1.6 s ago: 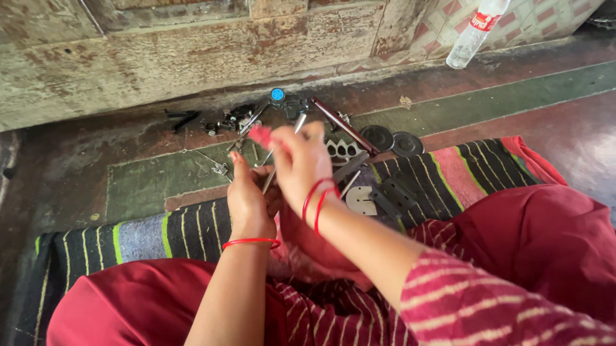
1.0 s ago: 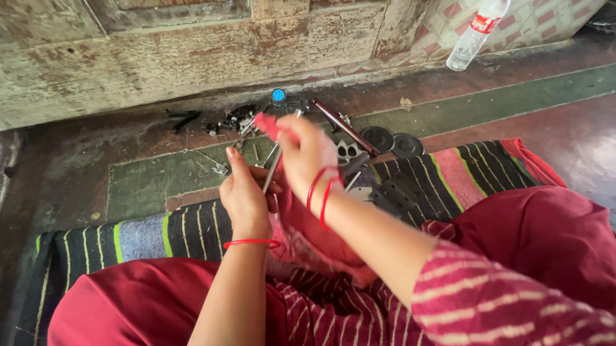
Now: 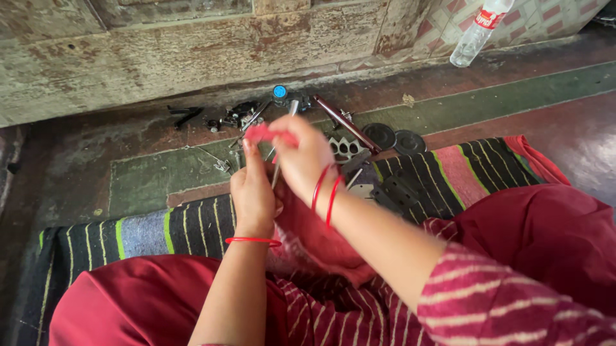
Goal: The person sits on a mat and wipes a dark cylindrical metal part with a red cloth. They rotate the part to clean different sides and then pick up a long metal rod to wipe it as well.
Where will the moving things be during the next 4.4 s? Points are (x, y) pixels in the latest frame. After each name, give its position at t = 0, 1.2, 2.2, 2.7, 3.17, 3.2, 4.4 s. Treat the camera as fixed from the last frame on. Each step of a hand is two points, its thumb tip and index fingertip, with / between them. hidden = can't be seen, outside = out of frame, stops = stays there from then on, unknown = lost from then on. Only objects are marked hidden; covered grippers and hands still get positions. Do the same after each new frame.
long silver metal rod: (284, 145) (277, 142) (269, 142) (282, 138) (283, 147) (284, 146) (285, 135)
red cloth: (308, 226) (303, 244) (308, 232) (313, 208) stops
left hand: (246, 145)/(279, 180) (250, 141)/(278, 165) (250, 137)/(265, 168) (276, 144)/(278, 164) (238, 142)/(277, 166) (238, 143)/(278, 168) (271, 147)/(282, 168)
right hand: (281, 139)/(276, 131) (275, 157)/(265, 148) (275, 140)/(260, 134) (290, 119)/(280, 109) (297, 123)/(287, 111) (299, 119)/(291, 106) (300, 117)/(288, 104)

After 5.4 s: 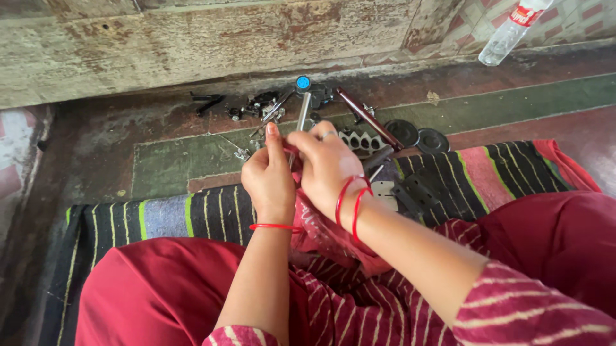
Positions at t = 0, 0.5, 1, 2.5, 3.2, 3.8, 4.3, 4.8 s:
long silver metal rod: (298, 132) (299, 133) (307, 131) (287, 126) (241, 152) (266, 143) (260, 131) (263, 140)
red cloth: (321, 231) (318, 230) (329, 219) (337, 190) (315, 237) (317, 220) (319, 215) (315, 222)
left hand: (273, 127)/(291, 160) (271, 131)/(288, 158) (291, 135)/(301, 150) (292, 139)/(299, 142) (243, 145)/(263, 148) (272, 136)/(278, 136) (275, 135)/(283, 130) (277, 137)/(279, 140)
right hand: (303, 154)/(289, 144) (309, 157)/(293, 145) (319, 138)/(305, 123) (335, 106)/(332, 96) (290, 174)/(291, 157) (304, 153)/(308, 137) (310, 154)/(316, 142) (314, 158)/(309, 138)

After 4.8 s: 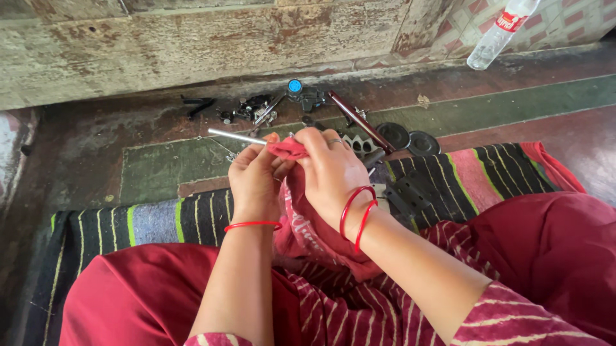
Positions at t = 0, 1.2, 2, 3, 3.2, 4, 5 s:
long silver metal rod: (258, 141) (262, 146) (261, 142) (260, 135) (260, 133) (295, 135) (301, 140)
red cloth: (310, 223) (308, 222) (322, 209) (308, 228) (317, 211) (308, 227) (325, 210)
left hand: (272, 139)/(274, 142) (272, 143)/(272, 140) (280, 144)/(281, 132) (279, 143)/(276, 132) (280, 143)/(277, 129) (237, 128)/(285, 150) (248, 128)/(293, 158)
right hand: (309, 159)/(303, 140) (306, 160)/(301, 142) (317, 142)/(319, 136) (303, 163)/(303, 150) (304, 151)/(303, 151) (298, 156)/(285, 150) (314, 124)/(297, 118)

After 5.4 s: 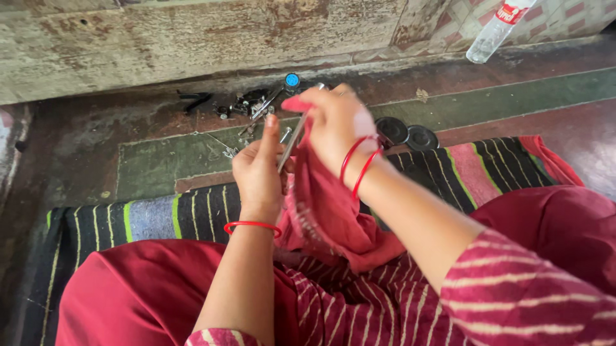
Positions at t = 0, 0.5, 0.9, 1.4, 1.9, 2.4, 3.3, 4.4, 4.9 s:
red cloth: (325, 202) (313, 217) (329, 191) (313, 215) (307, 221) (313, 217) (318, 217) (305, 226) (325, 208)
left hand: (270, 120)/(287, 156) (272, 119)/(284, 149) (291, 137)/(293, 138) (279, 126)/(289, 149) (268, 121)/(286, 148) (251, 124)/(284, 152) (291, 141)/(299, 141) (281, 127)/(286, 150) (288, 135)/(304, 143)
right hand: (314, 109)/(299, 100) (301, 138)/(282, 133) (328, 93)/(315, 81) (303, 132)/(290, 121) (301, 143)/(287, 135) (307, 136)/(290, 128) (317, 135)/(295, 119) (303, 154)/(291, 139) (322, 120)/(303, 105)

